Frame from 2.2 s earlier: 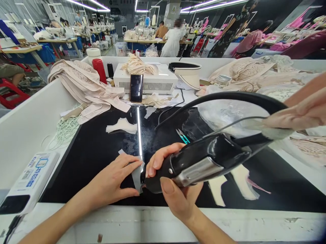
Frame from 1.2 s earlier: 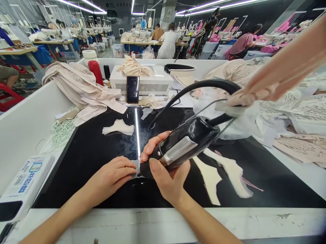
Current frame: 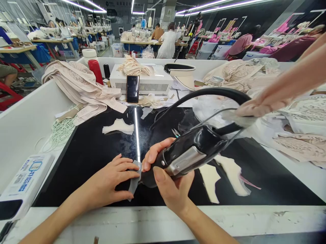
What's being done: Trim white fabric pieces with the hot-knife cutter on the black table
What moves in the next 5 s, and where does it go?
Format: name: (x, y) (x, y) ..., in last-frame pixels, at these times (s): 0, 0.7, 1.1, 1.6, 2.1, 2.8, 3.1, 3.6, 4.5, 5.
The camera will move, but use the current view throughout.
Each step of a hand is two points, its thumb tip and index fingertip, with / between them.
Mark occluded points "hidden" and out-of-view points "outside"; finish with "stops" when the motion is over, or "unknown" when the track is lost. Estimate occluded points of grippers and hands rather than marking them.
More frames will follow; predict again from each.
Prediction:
translucent fabric piece: (135, 178) (135, 184) (135, 181) (134, 182) (135, 181) (133, 180) (135, 176) (128, 158) (122, 148) (122, 148)
left hand: (130, 195)/(141, 179) (132, 200)/(140, 182) (136, 197)/(145, 181) (133, 192)/(145, 181) (133, 191)/(145, 182) (129, 169)/(129, 172) (129, 167)/(131, 169) (127, 146)/(126, 145) (110, 123)/(113, 126) (120, 120)/(118, 121)
right hand: (154, 164)/(162, 145) (156, 173)/(162, 150) (176, 153)/(184, 136) (171, 154)/(178, 139) (179, 151)/(189, 136) (186, 142)/(202, 127) (171, 165)/(173, 164) (133, 148)/(133, 151) (127, 125)/(125, 126) (124, 123)/(126, 122)

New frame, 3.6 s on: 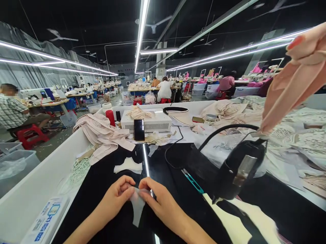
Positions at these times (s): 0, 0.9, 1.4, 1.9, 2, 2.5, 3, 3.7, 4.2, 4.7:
translucent fabric piece: (138, 203) (130, 190) stops
left hand: (137, 188)/(135, 187) (120, 162)/(122, 165) (129, 158)/(127, 159) stops
right hand: (142, 190)/(142, 195) (135, 165)/(133, 166) (133, 162)/(134, 161) (132, 162)/(134, 163) (132, 162)/(133, 163) (134, 160)/(135, 163) (137, 169)/(138, 173) (133, 159)/(134, 162) (131, 158)/(133, 158) (131, 158)/(134, 157)

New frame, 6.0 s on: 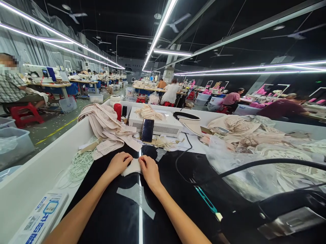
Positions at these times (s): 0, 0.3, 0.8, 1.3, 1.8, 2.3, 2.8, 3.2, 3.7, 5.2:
thin white fabric layers: hidden hidden hidden (134, 179) (142, 185) (145, 198) (146, 207) (142, 189) (144, 176) (125, 155)
right hand: (137, 160)/(139, 160) (138, 160)/(139, 162) (139, 160)/(139, 163) (143, 164)/(140, 167) (153, 172)/(148, 175) (153, 179)/(150, 186) (152, 185)/(150, 194) (150, 173)/(147, 179) (152, 168)/(148, 171) (136, 163)/(138, 163)

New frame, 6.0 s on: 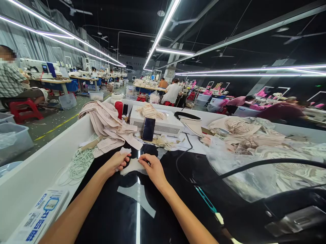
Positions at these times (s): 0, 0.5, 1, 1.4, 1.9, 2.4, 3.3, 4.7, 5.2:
stack of white fabric pieces: (133, 166) (129, 169) (129, 169) (129, 169) (130, 169) (131, 168) (131, 168) (131, 167) (129, 172)
thin white fabric layers: (125, 152) (129, 152) (131, 167) (128, 160) (124, 155) (124, 155) (125, 156) (125, 155) hidden
left hand: (130, 152)/(131, 155) (136, 149)/(134, 159) (138, 149)/(138, 166) (138, 156)/(135, 164) (131, 152)/(133, 155) stops
right hand: (139, 159)/(139, 162) (141, 159)/(141, 163) (137, 156)/(135, 159) (144, 151)/(141, 151) (138, 164)/(139, 163) (137, 164)/(140, 164) (137, 164)/(139, 164) (141, 165)/(136, 160) (142, 168)/(142, 157)

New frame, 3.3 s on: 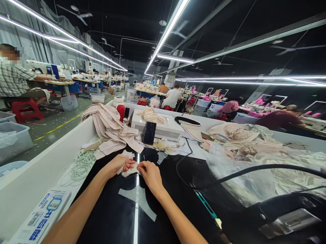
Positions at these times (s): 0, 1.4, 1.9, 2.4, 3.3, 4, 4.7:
thin white fabric layers: (126, 159) (126, 158) hidden hidden (134, 168) (134, 169) (137, 161)
right hand: (137, 167)/(140, 167) (142, 168)/(137, 162) (144, 171)/(143, 160) (140, 176)/(137, 165) (140, 161)/(136, 154) (138, 163)/(138, 164) (145, 164)/(145, 167)

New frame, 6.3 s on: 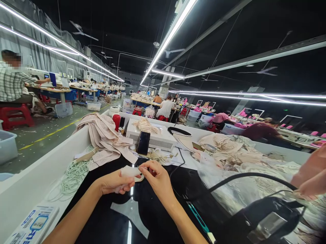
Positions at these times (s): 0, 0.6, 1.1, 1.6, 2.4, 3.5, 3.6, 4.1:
thin white fabric layers: (130, 173) (127, 173) (128, 181) (129, 177) (131, 178) (133, 166) (132, 167) (130, 176)
left hand: (135, 179)/(139, 177) (120, 159)/(137, 175) (133, 170)/(136, 179) (136, 170)/(135, 182) (138, 180)/(138, 185) (134, 166)/(130, 172) (134, 168)/(128, 174) (126, 180)/(124, 180)
right hand: (140, 167)/(139, 169) (138, 178)/(135, 182) (135, 183)/(135, 189) (138, 168)/(138, 173) (141, 170)/(140, 174) (135, 160)/(137, 165) (133, 161)/(135, 165) (130, 172)/(132, 172)

